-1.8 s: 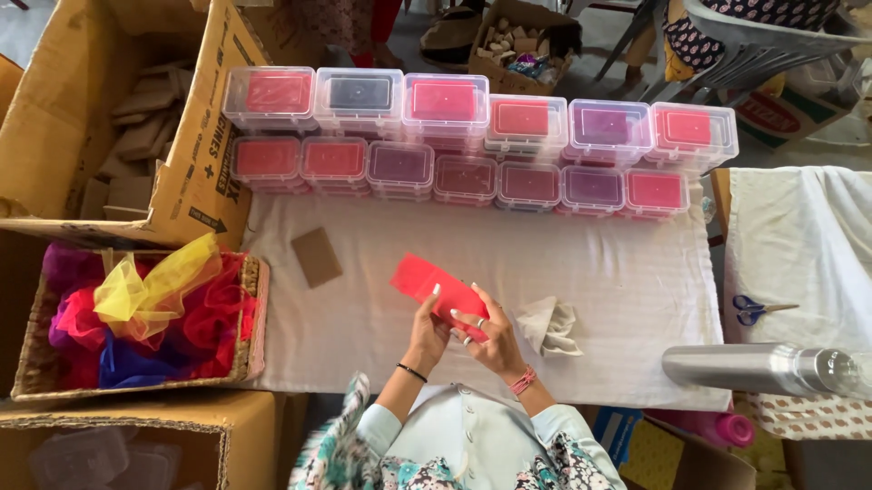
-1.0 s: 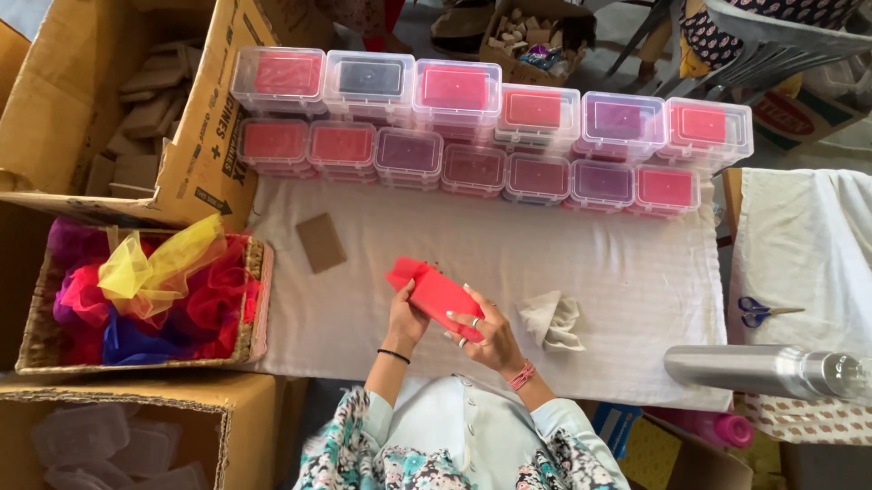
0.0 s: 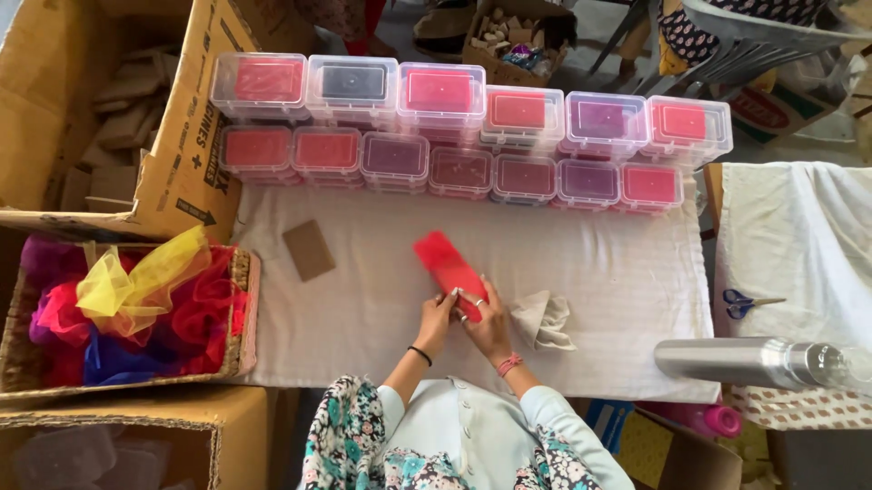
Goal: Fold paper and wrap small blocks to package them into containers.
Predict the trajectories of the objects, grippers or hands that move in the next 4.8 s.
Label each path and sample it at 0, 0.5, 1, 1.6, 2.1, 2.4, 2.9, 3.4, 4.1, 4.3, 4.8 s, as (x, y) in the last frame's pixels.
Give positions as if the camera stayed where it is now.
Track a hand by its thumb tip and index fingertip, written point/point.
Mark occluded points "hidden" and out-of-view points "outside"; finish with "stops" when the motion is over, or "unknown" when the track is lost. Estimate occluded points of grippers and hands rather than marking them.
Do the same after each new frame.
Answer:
red fabric-wrapped block: (454, 276) (447, 276) (454, 302) (456, 307) (456, 305) (456, 305) (457, 304) (455, 305) (454, 294) stops
left hand: (453, 292)/(455, 296) (440, 296)/(444, 283) (448, 300)/(445, 292) (448, 296)/(444, 273) (448, 297)/(444, 274) (447, 297)/(443, 273) (447, 296)/(443, 274) (443, 295)/(438, 278) (430, 277)/(420, 267) (436, 279)/(428, 270) (412, 282)/(435, 288)
right hand: (459, 311)/(462, 290) (453, 336)/(448, 300) (454, 253)/(459, 246) (438, 253)/(442, 248) (441, 249)/(429, 247) (448, 243)/(440, 243) (446, 243)/(435, 238) (457, 293)/(445, 286) (450, 331)/(449, 293) (455, 329)/(450, 294) (457, 325)/(459, 297)

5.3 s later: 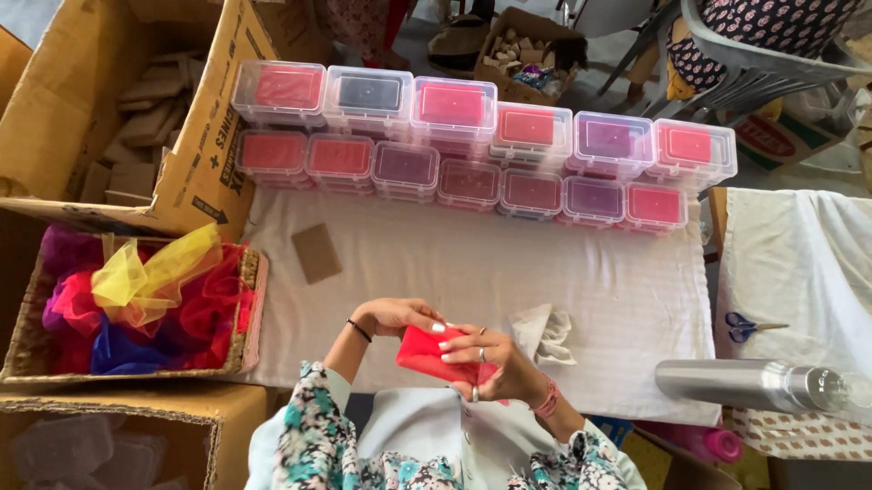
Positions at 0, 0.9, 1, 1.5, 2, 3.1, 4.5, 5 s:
red fabric-wrapped block: (439, 354) (449, 301) (448, 300) (455, 306) (457, 346) (452, 343) (465, 338) (458, 316)
left hand: (439, 321)/(447, 330) (446, 318)/(445, 292) (446, 318)/(443, 293) (451, 329)/(448, 304) (452, 361)/(456, 329) (441, 358)/(444, 335) (471, 340)/(460, 321) (456, 319)/(453, 304)
right hand: (457, 384)/(450, 356) (463, 330)/(467, 310) (457, 330)/(460, 315) (458, 331)/(477, 299) (471, 321)/(465, 302) (479, 321)/(477, 295) (492, 311)/(480, 296) (470, 336)/(457, 318)

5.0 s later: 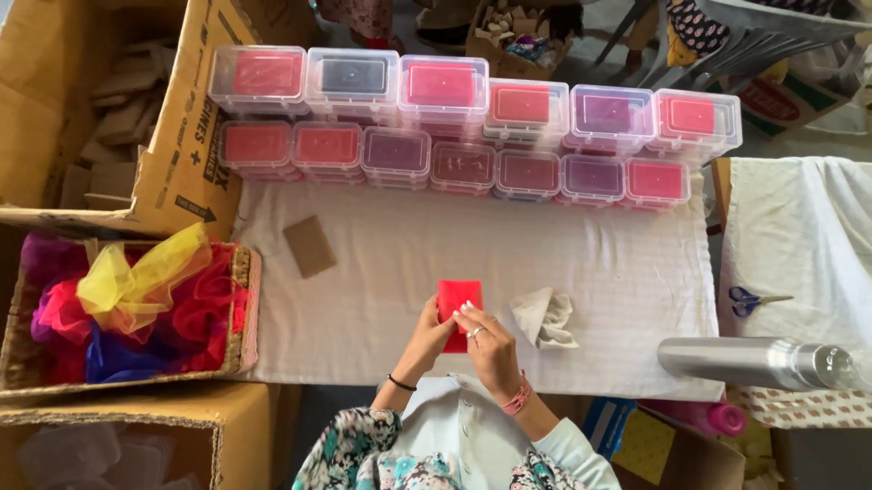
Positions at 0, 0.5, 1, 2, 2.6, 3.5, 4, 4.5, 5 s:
red fabric-wrapped block: (459, 310) (454, 306) (456, 306) (460, 310) (464, 276) (460, 266) stops
white wiping cloth: (545, 318) (545, 318) (545, 318) (545, 318) (545, 318) (533, 323) (531, 346) (521, 339) (515, 340)
left hand: (458, 312)/(455, 296) (447, 306)/(453, 295) (432, 299)/(458, 301) (435, 306)/(440, 301) (407, 321)/(415, 313) (402, 340)/(405, 334) (403, 375)/(407, 368) (328, 453)/(334, 437) outside
right hand: (473, 330)/(458, 313) (462, 346)/(451, 320) (462, 343)/(453, 317) (487, 325)/(479, 309) (484, 275)/(483, 264) (527, 303)/(537, 285) (535, 331)/(540, 309) (531, 324)/(551, 304) (526, 327)/(544, 312)

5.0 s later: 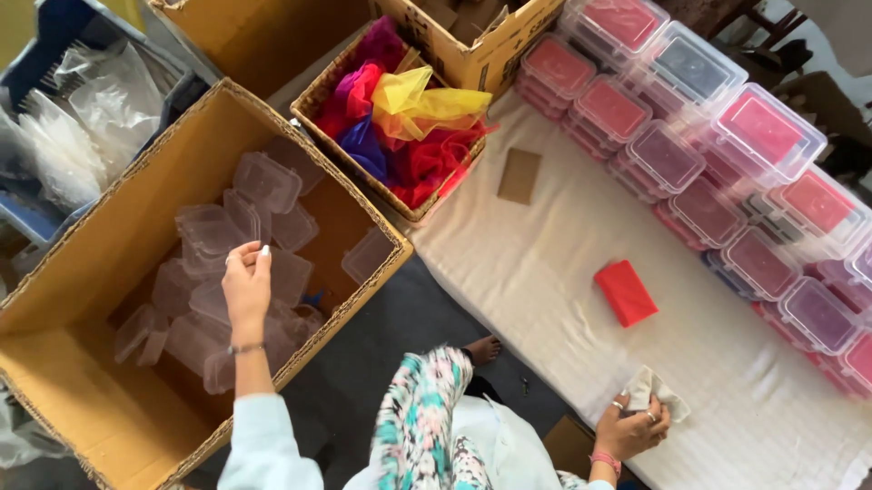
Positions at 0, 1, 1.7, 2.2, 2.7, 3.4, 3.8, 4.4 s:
white wiping cloth: (655, 396) (658, 400) (659, 400) (670, 366) (628, 278) (698, 294) (631, 277) (716, 248)
clear plastic container with red mark: (282, 279) (280, 273) (294, 260) (536, 244) (620, 308) (615, 289) (647, 268) (629, 300)
left hand: (269, 256)/(256, 249) (303, 267)/(276, 241) (268, 244)/(263, 233) (444, 251)/(457, 221) (563, 273)/(580, 268) (566, 251)/(581, 248) (599, 243)/(647, 272) (602, 270)/(630, 296)
right hand: (623, 395)/(651, 398) (624, 401)/(656, 405) (622, 399)/(651, 401) (665, 386)/(665, 382) (593, 316)/(606, 287) (663, 309)/(681, 294) (605, 309)/(604, 284) (656, 282)/(688, 252)

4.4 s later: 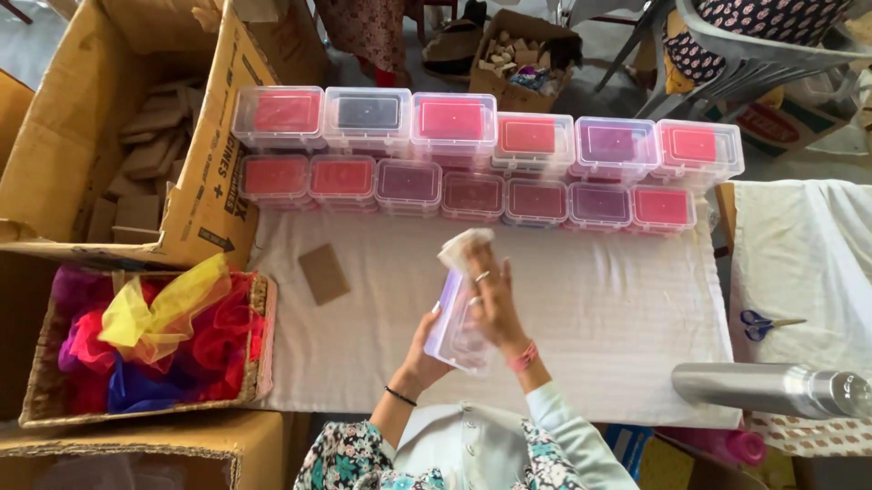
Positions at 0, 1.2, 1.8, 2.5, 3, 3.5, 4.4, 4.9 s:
white wiping cloth: (466, 253) (479, 258) (457, 299) (516, 307) (525, 307) (488, 327) (517, 340) (532, 308)
clear plastic container with red mark: (462, 320) (468, 315) (445, 314) (449, 317) (471, 316) (474, 319) (463, 328) (468, 309)
left hand: (431, 307)/(470, 303) (435, 313)/(467, 298) (415, 307)/(441, 289) (408, 295)/(459, 289) (399, 310)/(424, 303) (474, 356)/(418, 289) (458, 351)/(395, 290) (458, 339)/(398, 311)
right hand: (468, 288)/(468, 250) (491, 279)/(481, 251) (478, 313)/(475, 289) (535, 305)/(517, 295) (523, 304)/(517, 294) (478, 336)/(486, 300) (525, 320)/(516, 305) (545, 322)/(547, 300)

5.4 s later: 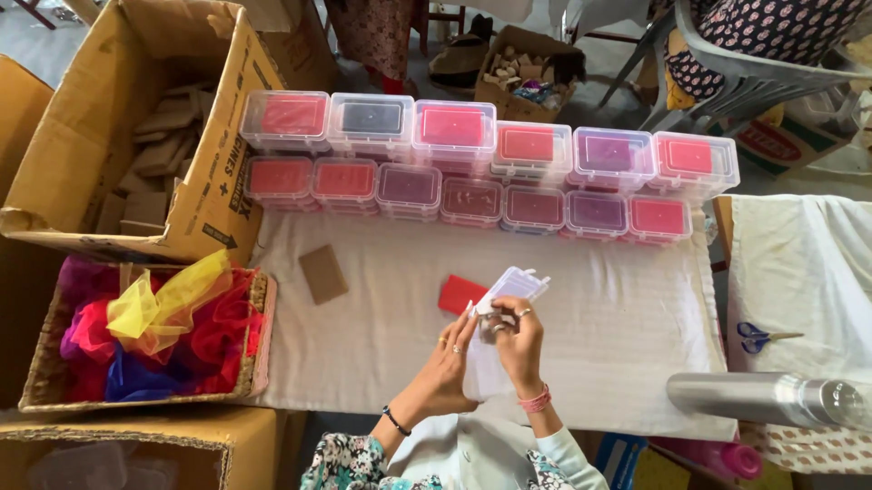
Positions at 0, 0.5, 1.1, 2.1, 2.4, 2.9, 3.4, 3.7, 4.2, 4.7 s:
white wiping cloth: (493, 320) (507, 294) (495, 332) (478, 337) (487, 365) (540, 306) (470, 316) (507, 284) (478, 289) (488, 261)
clear plastic container with red mark: (501, 333) (511, 332) (492, 345) (493, 350) (475, 351) (461, 311) (463, 294) (474, 306) (459, 290) (465, 287)
left hand: (479, 405)/(475, 317) (494, 406)/(472, 312) (479, 384)/(448, 297) (497, 395)/(460, 313) (425, 312)/(412, 299) (424, 326)/(435, 313) (422, 320)/(443, 306) (435, 329)/(462, 307) (398, 290)/(433, 281) (416, 296)/(442, 284)
right hand: (504, 318)/(500, 302) (504, 311)/(499, 297) (483, 343)/(471, 337) (474, 350)/(474, 323) (507, 352)/(493, 343) (526, 324)/(535, 315) (469, 334)/(471, 324) (505, 298)/(498, 273) (477, 332)/(470, 313) (479, 310)/(475, 290)

